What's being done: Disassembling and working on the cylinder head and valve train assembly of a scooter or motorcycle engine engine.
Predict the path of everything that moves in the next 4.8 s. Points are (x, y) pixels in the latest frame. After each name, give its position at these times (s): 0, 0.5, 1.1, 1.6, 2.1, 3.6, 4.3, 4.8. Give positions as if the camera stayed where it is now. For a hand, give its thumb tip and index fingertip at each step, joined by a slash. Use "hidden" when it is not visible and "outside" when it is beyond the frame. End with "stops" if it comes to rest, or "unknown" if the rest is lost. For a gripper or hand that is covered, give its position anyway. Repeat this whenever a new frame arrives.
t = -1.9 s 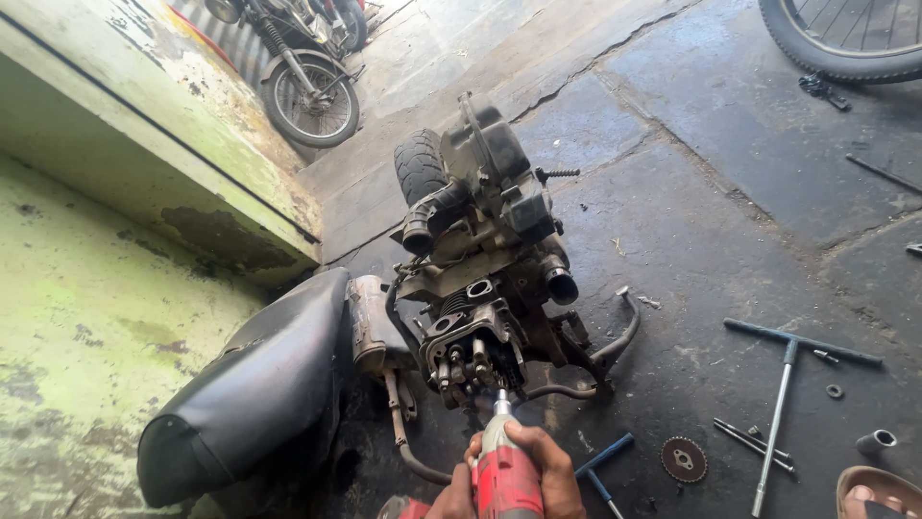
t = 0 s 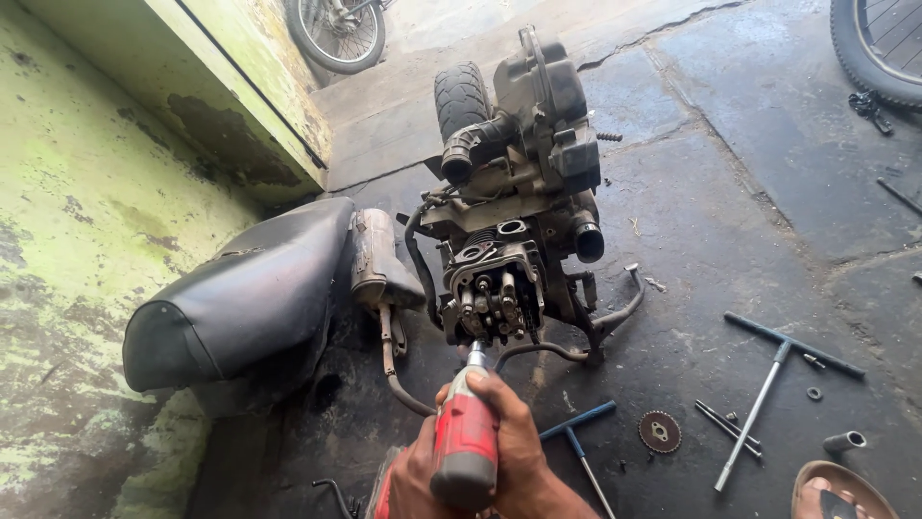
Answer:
red cordless impact wrench: (464, 437) (481, 477) (680, 454) outside outside outside stops
left hand: (478, 439)/(448, 408) (471, 431)/(471, 421) (687, 478)/(674, 430) (825, 492)/(765, 419) (537, 373)/(530, 391) (459, 341)/(478, 366) (470, 344)/(477, 366) (462, 347)/(486, 366)
right hand: (477, 375)/(444, 398) (484, 378)/(472, 390) (669, 340)/(651, 338) outside outside (498, 340)/(497, 355) (510, 337)/(495, 357) (506, 340)/(496, 354)

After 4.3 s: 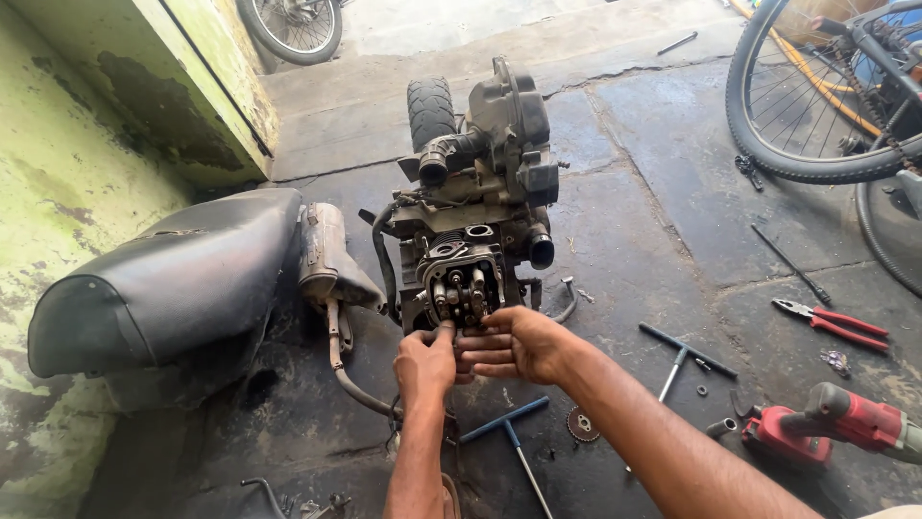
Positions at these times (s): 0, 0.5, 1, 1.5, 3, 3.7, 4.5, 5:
left hand: (447, 319)/(448, 342) (439, 321)/(457, 342) (432, 331)/(456, 342) (458, 309)/(435, 331) (435, 285)/(446, 311) (431, 287)/(443, 316) (426, 285)/(448, 320) (432, 285)/(438, 317)
right hand: (486, 315)/(468, 334) (482, 318)/(468, 332) (477, 317)/(473, 331) (473, 318)/(466, 331) (488, 310)/(469, 333) (475, 322)/(466, 331) (475, 284)/(454, 307) (469, 287)/(477, 302)

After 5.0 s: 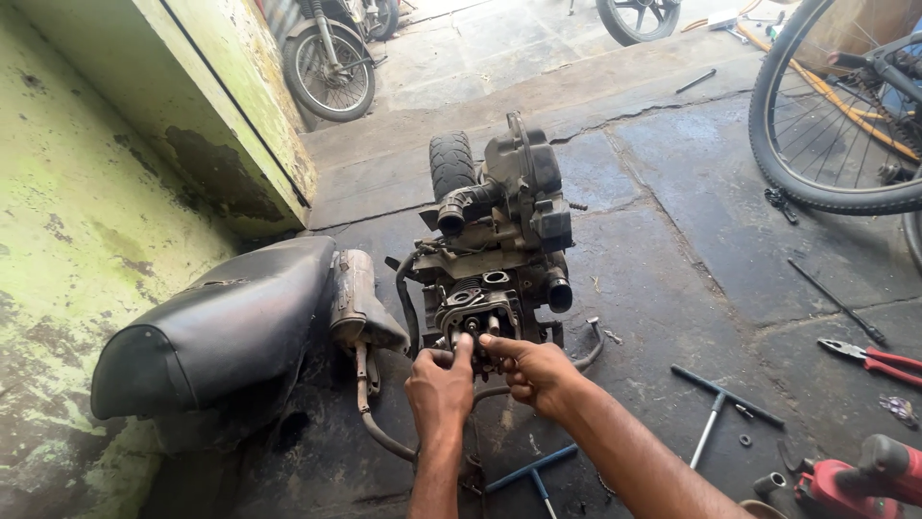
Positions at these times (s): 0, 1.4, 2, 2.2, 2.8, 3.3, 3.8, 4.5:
left hand: (455, 337)/(463, 368) (446, 336)/(466, 367) (449, 337)/(469, 368) (456, 341)/(459, 365) (445, 341)/(475, 362) (440, 340)/(471, 361) (439, 354)/(462, 362) (428, 365)/(452, 367)
right hand: (491, 338)/(500, 352) (482, 340)/(495, 359) (482, 343)/(486, 362) (499, 332)/(484, 354) (484, 339)/(506, 358) (483, 339)/(501, 353) (479, 347)/(483, 360) (499, 329)/(480, 359)

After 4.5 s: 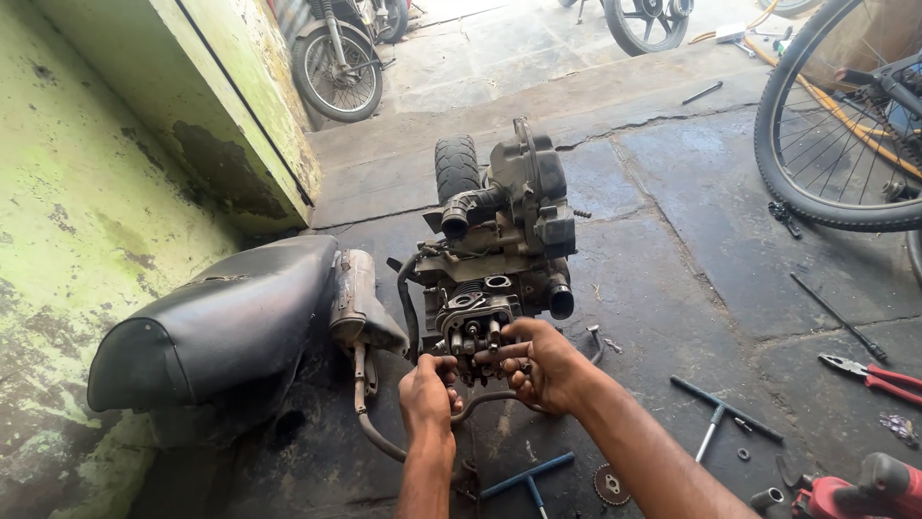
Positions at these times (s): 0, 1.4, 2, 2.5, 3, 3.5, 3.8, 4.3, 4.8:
left hand: (432, 363)/(456, 365) (466, 343)/(454, 359) (453, 359)/(452, 373) (458, 372)/(476, 390) (452, 380)/(478, 378) (447, 380)/(472, 384) (455, 382)/(471, 384) (451, 386)/(471, 389) (470, 371)/(477, 379)
right hand: (505, 329)/(485, 358) (501, 349)/(500, 362) (500, 335)/(496, 355) (510, 346)/(500, 358) (528, 333)/(533, 335) (506, 375)/(509, 396) (506, 368)/(522, 381) (506, 365)/(486, 386) (502, 370)/(499, 386)

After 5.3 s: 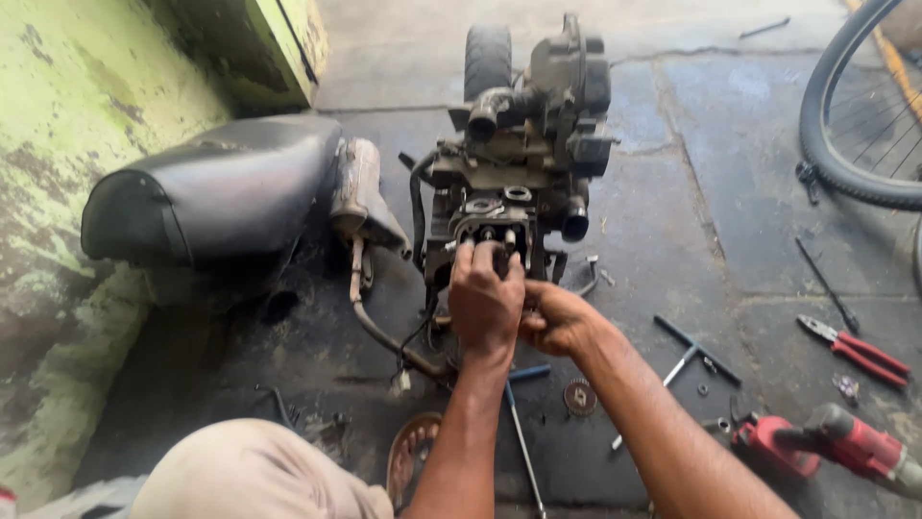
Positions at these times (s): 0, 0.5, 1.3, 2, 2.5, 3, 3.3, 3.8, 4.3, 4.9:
left hand: (515, 255)/(495, 251) (513, 257)/(497, 258) (524, 310)/(516, 312) (531, 309)/(514, 307) (504, 299)/(502, 304) (484, 315)/(493, 309) (483, 306)/(492, 305) (481, 304)/(496, 310) (494, 305)/(505, 304) (563, 327)/(552, 329)
right hand: (514, 281)/(516, 294) (516, 263)/(522, 286) (516, 269)/(499, 281) (517, 267)/(510, 277) (520, 260)/(521, 269) (516, 263)/(515, 274) (517, 266)/(511, 275) (518, 282)/(513, 290) (555, 296)/(538, 296) (576, 286)/(557, 280)

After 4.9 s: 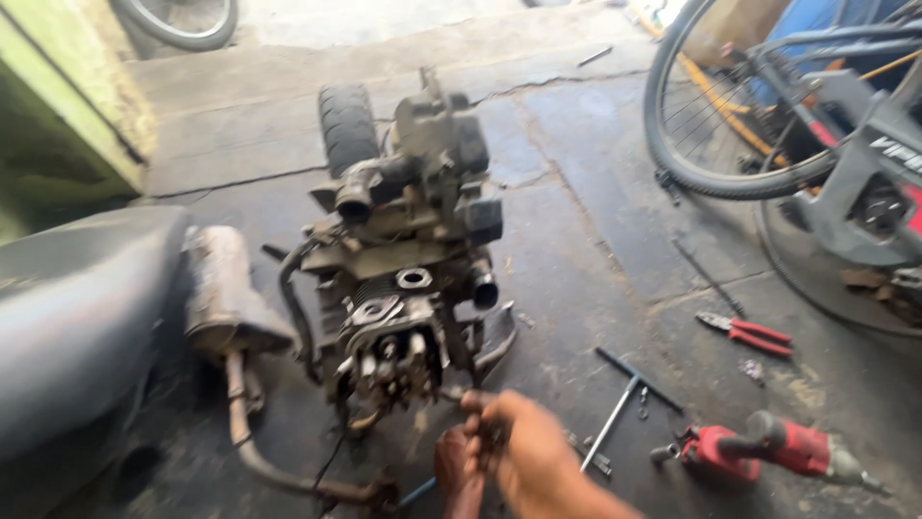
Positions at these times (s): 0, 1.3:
small metal nut: (452, 394) (531, 427)
left hand: (484, 420)/(472, 424) (462, 461)/(475, 463)
right hand: (491, 412)/(468, 405) (523, 410)/(502, 411)

